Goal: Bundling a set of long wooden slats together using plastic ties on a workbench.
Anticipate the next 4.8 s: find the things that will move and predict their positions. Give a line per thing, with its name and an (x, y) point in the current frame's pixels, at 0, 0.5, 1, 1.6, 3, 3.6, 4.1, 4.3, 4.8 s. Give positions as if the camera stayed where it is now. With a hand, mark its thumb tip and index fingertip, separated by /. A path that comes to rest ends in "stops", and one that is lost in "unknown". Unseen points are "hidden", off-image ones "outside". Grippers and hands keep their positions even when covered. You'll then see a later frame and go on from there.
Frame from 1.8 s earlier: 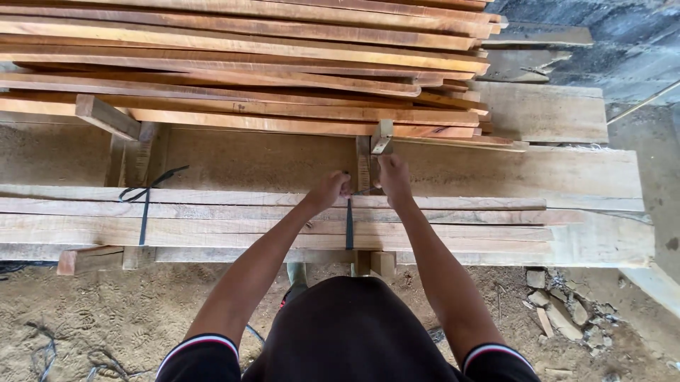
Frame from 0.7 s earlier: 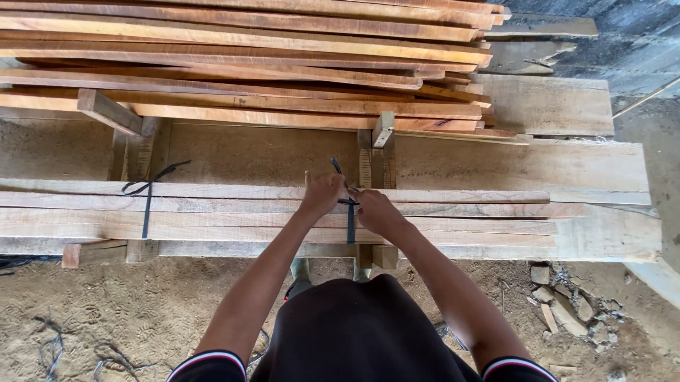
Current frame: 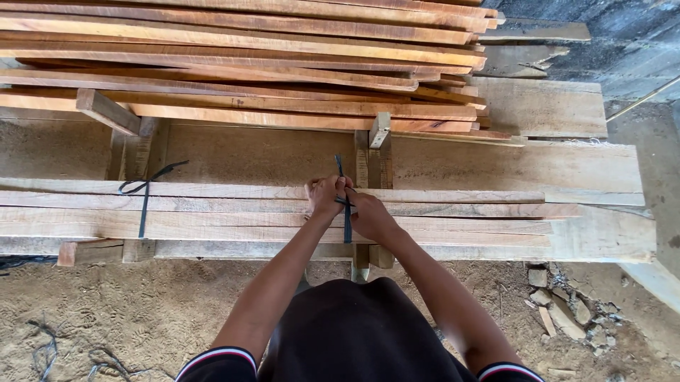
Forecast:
left hand: (343, 177)/(344, 189) (350, 178)/(349, 187) (352, 190)/(350, 184) (349, 189)/(346, 188) (346, 191)/(341, 193) (343, 188)/(338, 194) (341, 187)/(334, 187) (345, 185)/(339, 181) (351, 187)/(346, 185)
right hand: (355, 214)/(347, 188) (373, 193)/(360, 177) (356, 171)/(359, 135) (348, 187)/(346, 173) (354, 196)/(353, 190) (353, 192)/(351, 190) (350, 184)/(356, 189) (351, 183)/(357, 188) (349, 182)/(351, 185)

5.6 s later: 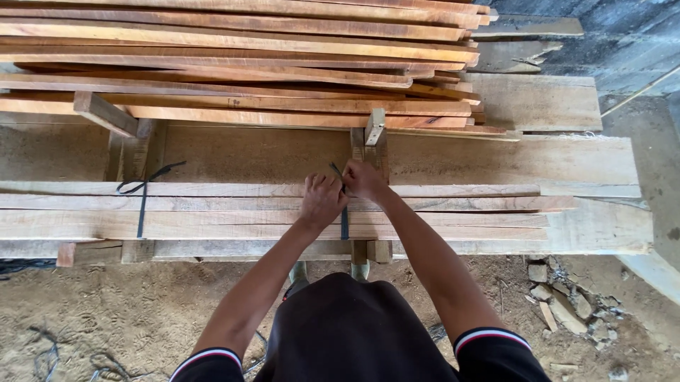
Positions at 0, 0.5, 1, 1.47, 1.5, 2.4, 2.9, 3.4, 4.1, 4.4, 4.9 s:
bundle of long pale wooden slats: (249, 211) (249, 211) (249, 211) (249, 211) (249, 211) (253, 217) (247, 223) (243, 215) (241, 203) (240, 190) (243, 176)
black plastic tie: (344, 208) (344, 204) (345, 209) (343, 212) (342, 213) hidden hidden (323, 210) (323, 195) hidden hidden
left hand: (341, 189)/(337, 193) (340, 184)/(336, 195) (344, 187)/(338, 199) (342, 192)/(336, 199) (341, 192)/(335, 199) (196, 190)/(189, 199) (182, 196)/(177, 193) (180, 250)/(176, 208) (166, 230)/(175, 192) (152, 227)/(172, 177) (161, 202)/(177, 160)
right hand: (345, 177)/(347, 176) (342, 157)/(348, 165) (338, 163)/(345, 162) (340, 162)/(343, 156) (341, 162)/(344, 156) (306, 183)/(318, 185) (308, 210)/(314, 195) (304, 255)/(306, 214) (321, 231)/(309, 195) (316, 224)/(312, 181) (319, 204)/(324, 161)

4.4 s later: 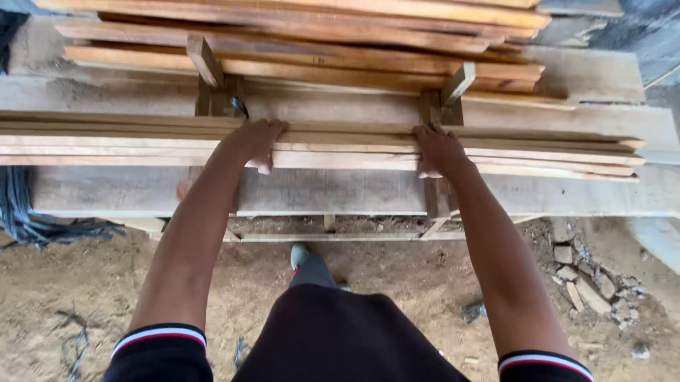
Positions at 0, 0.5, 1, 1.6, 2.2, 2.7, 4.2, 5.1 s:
bundle of long pale wooden slats: (340, 144) (348, 126) (353, 124) (354, 124) (352, 121) (354, 132) (398, 116) (409, 117)
black plastic tie: hidden hidden hidden hidden (456, 116) (456, 132) (473, 117) (474, 118)
left hand: (265, 174)/(283, 126) (285, 145)/(293, 108) (298, 139)/(293, 98) (301, 144)/(287, 104) (307, 138)/(294, 98) (347, 148)/(342, 110) (470, 140)/(473, 102) (475, 142)/(469, 105)
right hand: (420, 174)/(415, 133) (430, 152)/(431, 112) (408, 140)/(426, 104) (406, 139)/(428, 105) (392, 139)/(410, 106) (366, 148)/(377, 111) (544, 138)/(567, 107) (542, 139)/(567, 111)

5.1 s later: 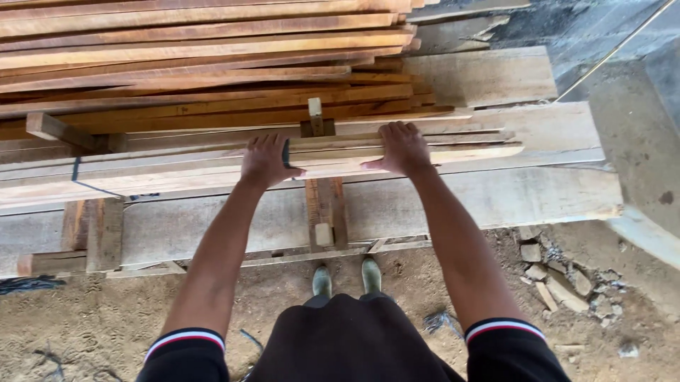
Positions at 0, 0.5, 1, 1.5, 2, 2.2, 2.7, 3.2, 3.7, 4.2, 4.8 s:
bundle of long pale wooden slats: (186, 170) (193, 172) (199, 173) (197, 172) (205, 169) (204, 170) (198, 168) (176, 169) (175, 164) stops
left hand: (302, 176)/(285, 139) (360, 169)/(348, 136) (398, 166)/(372, 137) (397, 163)/(375, 138) (400, 164)/(377, 135) (390, 165)/(378, 135) (386, 162)/(374, 131) (267, 174)/(251, 138) (230, 177)/(208, 138) (227, 175)/(203, 144) (224, 176)/(204, 139)
right hand: (365, 167)/(382, 136) (393, 169)/(389, 132) (446, 163)/(456, 130) (444, 161)/(455, 132) (421, 164)/(438, 130) (421, 161)/(443, 130) (421, 159)/(441, 129) (418, 162)/(434, 127) (286, 176)/(296, 132) (251, 174)/(259, 140) (251, 171)/(254, 138)

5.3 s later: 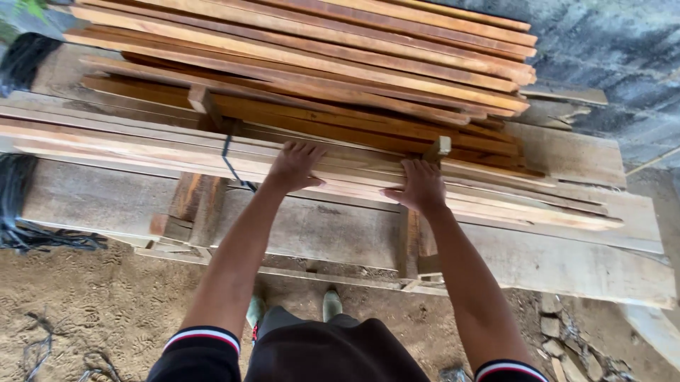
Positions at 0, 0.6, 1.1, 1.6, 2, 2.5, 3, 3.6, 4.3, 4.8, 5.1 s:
bundle of long pale wooden slats: (327, 171) (324, 177) (316, 179) (315, 178) (314, 178) (297, 180) (250, 174) (258, 172) (275, 175) (286, 177) (288, 175)
black plastic tie: hidden (408, 186) (392, 186) (390, 184) (386, 184) (352, 186) (287, 178) (291, 175) (302, 193) (313, 194) (316, 193)
left hand: (319, 186)/(323, 150) (200, 171)/(194, 133) (201, 172)/(194, 139) (202, 173)/(195, 138) (200, 173)/(192, 138) (183, 170)/(175, 135) (87, 155)/(52, 117) (18, 98)/(35, 102) (40, 117)/(58, 113) (41, 127)/(58, 121) (40, 126)/(54, 122)
right hand: (384, 194)/(403, 165) (279, 183)/(294, 153) (274, 185)/(292, 156) (271, 183)/(289, 154) (270, 179)/(289, 155) (213, 178)/(241, 149) (126, 163)/(148, 139) (127, 160)/(159, 136) (59, 149)/(95, 125) (68, 159)/(98, 124) (74, 155)/(99, 125)

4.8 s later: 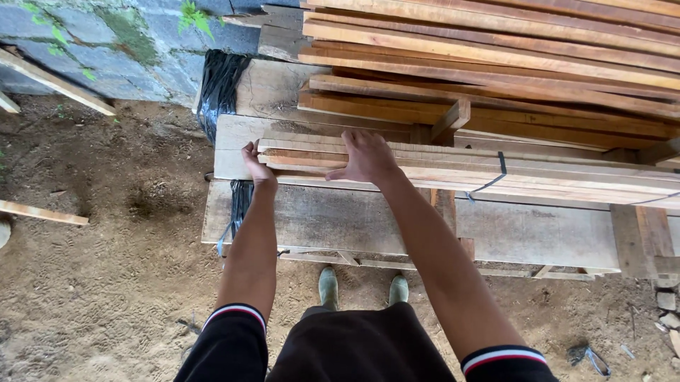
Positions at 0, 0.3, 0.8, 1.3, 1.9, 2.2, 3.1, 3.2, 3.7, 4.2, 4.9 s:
bundle of long pale wooden slats: (590, 180) (590, 178) (590, 180) (594, 180) (599, 186) (599, 187) (577, 177) (580, 177) (584, 181) (589, 176) (570, 175)
black plastic tie: (664, 197) (662, 196) outside outside outside outside outside outside outside outside outside
left hand: (244, 147)/(255, 139) (242, 146)/(252, 140) (245, 141)/(254, 139) (280, 125)/(293, 130) (356, 145)/(348, 142) (436, 159)/(420, 150) (498, 186)/(501, 151) (501, 187)/(505, 151) (502, 189)/(500, 155) (515, 184)/(512, 151) (522, 187)/(519, 155)
right hand: (329, 179)/(350, 140) (329, 175)/(350, 142) (329, 173)/(349, 142) (327, 175)/(349, 141) (377, 177)/(377, 137) (454, 188)/(454, 147) (579, 196)/(608, 161) (582, 193)/(610, 160) (583, 194)/(614, 164) (589, 190)/(618, 158) (605, 197)/(621, 164)

